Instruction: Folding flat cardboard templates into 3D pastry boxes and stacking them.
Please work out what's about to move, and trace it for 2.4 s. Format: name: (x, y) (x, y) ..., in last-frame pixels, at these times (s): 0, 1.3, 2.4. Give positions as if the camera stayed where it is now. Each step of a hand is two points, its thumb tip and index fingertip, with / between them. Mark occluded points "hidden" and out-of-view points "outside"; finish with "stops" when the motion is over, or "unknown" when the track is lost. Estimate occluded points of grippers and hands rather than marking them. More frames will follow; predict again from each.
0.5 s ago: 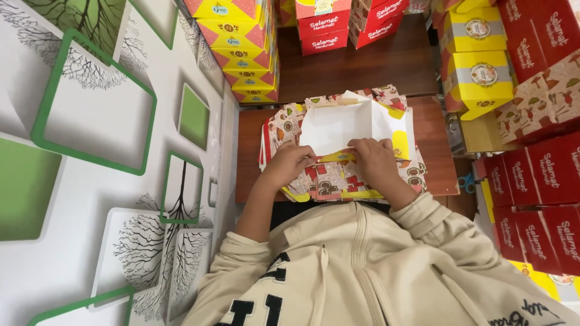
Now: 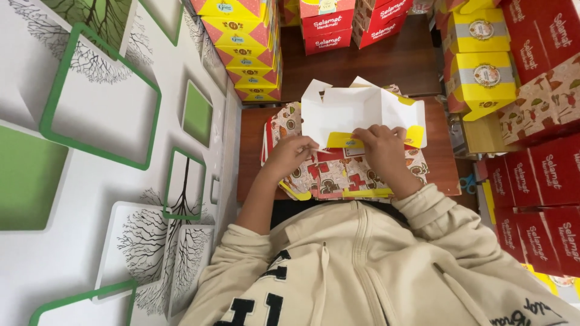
white-lined cardboard pastry box: (358, 116) (355, 111) (350, 132)
left hand: (309, 151)/(317, 150) (332, 140)/(339, 132) (318, 137)/(311, 127)
right hand: (362, 138)/(355, 137) (351, 143)/(351, 139) (372, 141)/(370, 138)

